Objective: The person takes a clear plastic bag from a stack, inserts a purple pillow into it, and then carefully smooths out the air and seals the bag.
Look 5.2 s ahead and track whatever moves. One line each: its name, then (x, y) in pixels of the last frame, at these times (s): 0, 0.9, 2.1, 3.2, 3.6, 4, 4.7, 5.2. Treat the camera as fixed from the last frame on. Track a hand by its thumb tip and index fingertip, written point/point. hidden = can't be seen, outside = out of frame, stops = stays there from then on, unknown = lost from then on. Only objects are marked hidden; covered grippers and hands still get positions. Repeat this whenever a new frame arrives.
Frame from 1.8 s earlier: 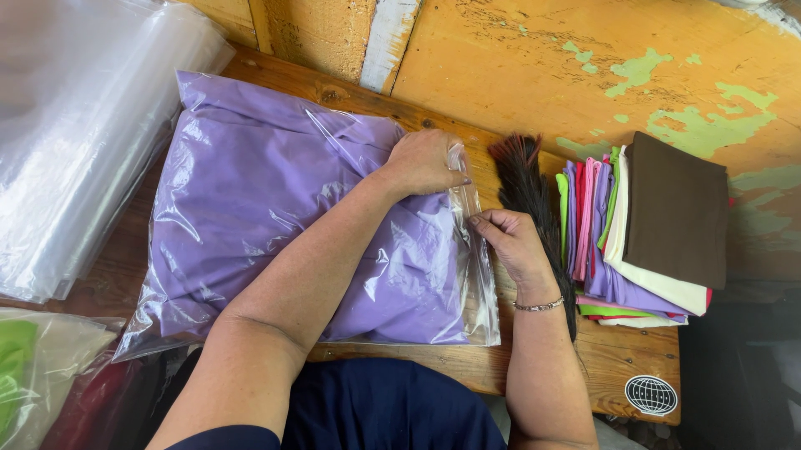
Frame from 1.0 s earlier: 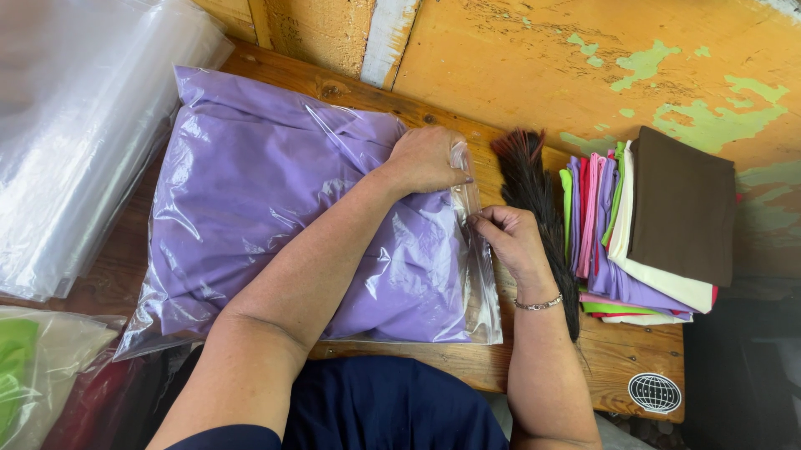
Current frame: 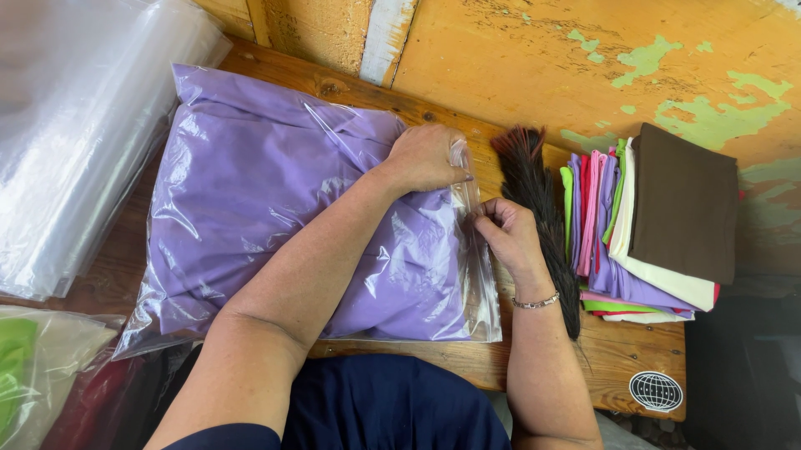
clear plastic bag with purple pillow: (308, 212) (309, 213) (317, 216) (254, 210) (256, 211) (253, 212) (257, 212) (260, 210)
left hand: (468, 176)/(463, 163) (471, 180)/(463, 165) (479, 194)/(474, 180) (395, 105)/(386, 99) (392, 107)/(378, 100) (389, 102)/(381, 96) (404, 109)/(388, 104) (408, 117)/(398, 108)
right hand: (475, 218)/(473, 217) (470, 204)/(470, 203) (472, 207)/(473, 210) (467, 251)/(471, 269) (468, 251)/(483, 270) (473, 259)/(475, 277) (470, 233)/(464, 222) (465, 230)/(467, 236)

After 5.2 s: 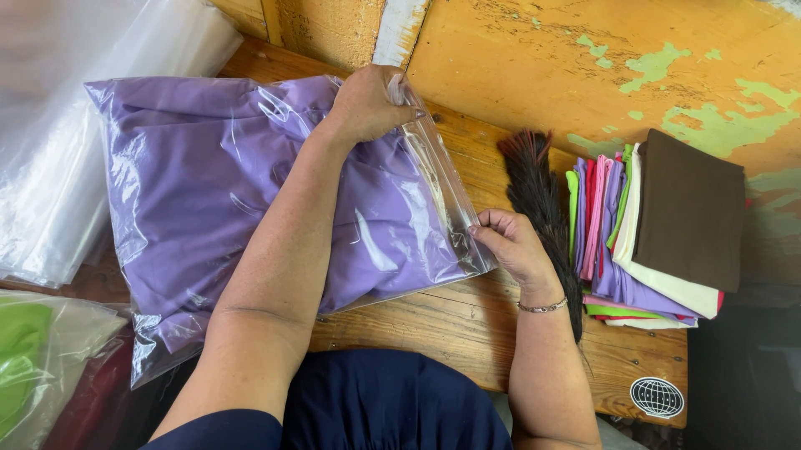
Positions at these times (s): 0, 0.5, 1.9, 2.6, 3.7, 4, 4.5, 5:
clear plastic bag with purple pillow: (269, 204) (270, 203) (298, 206) (307, 206) stops
left hand: (417, 115)/(407, 107) (424, 118)/(407, 109) (448, 142)/(433, 133) (465, 148)/(467, 106) (465, 204)/(455, 199) (465, 208)/(459, 203) stops
right hand: (471, 229)/(472, 235) (472, 226)/(465, 221) (469, 222)/(469, 227) (476, 209)/(472, 211) (471, 233)/(470, 232) (471, 231)/(469, 231) (464, 225)/(463, 224) (467, 213)/(466, 216)

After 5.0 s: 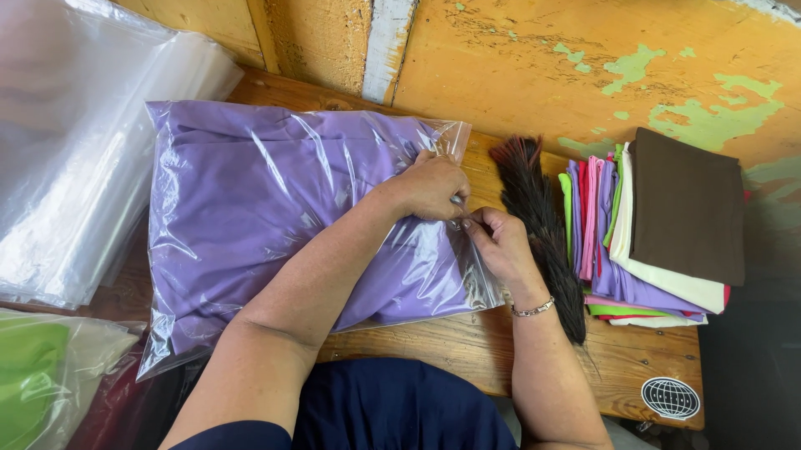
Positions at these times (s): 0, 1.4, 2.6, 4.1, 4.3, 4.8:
clear plastic bag with purple pillow: (308, 222) (299, 209) (295, 192) stops
left hand: (461, 213)/(457, 213) (425, 212)/(424, 179) (433, 230)/(435, 190) (433, 235)/(451, 212) stops
right hand: (463, 222)/(462, 225) (459, 247)/(468, 255) (477, 221)/(479, 225) (462, 229)/(470, 215) stops

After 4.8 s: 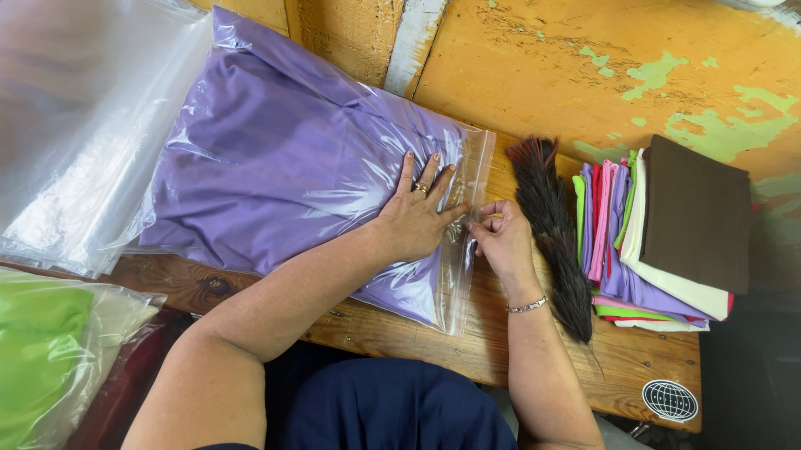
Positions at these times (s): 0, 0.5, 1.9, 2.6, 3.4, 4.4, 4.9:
left hand: (445, 224)/(466, 206) (446, 223)/(467, 207) (448, 228)/(471, 211) (451, 232)/(471, 213) (452, 232)/(470, 212) (453, 228)/(474, 186) (433, 207)/(444, 160)
right hand: (471, 225)/(481, 210) (470, 226)/(481, 211) (473, 231)/(474, 226) (484, 226)/(473, 200) (492, 209)/(478, 177) (502, 190)/(498, 196) (472, 192)/(471, 204)

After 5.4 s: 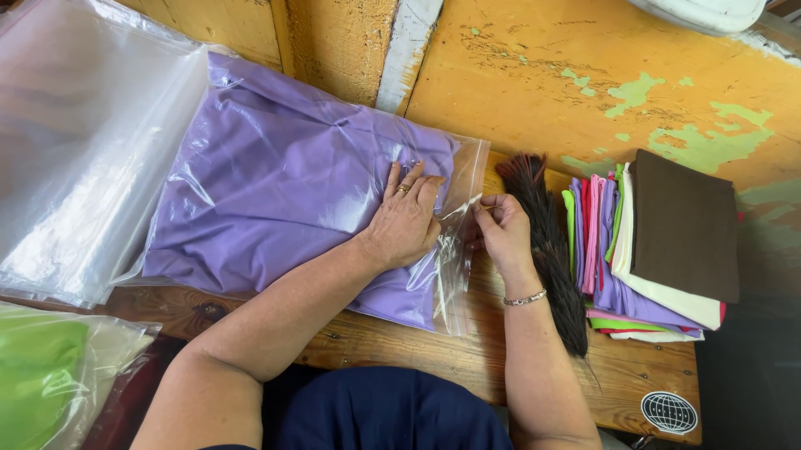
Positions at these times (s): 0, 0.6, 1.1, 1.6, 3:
clear plastic bag with purple pillow: (310, 194) (310, 195) (310, 193) (309, 194) (328, 204)
left hand: (430, 223)/(441, 181) (430, 222)/(441, 185) (435, 227)/(446, 191) (438, 227)/(445, 194) (448, 229)/(448, 195)
right hand: (475, 206)/(479, 203) (463, 205)/(466, 210) (471, 206)/(472, 208) (465, 208)/(482, 198) (492, 195)/(488, 196)

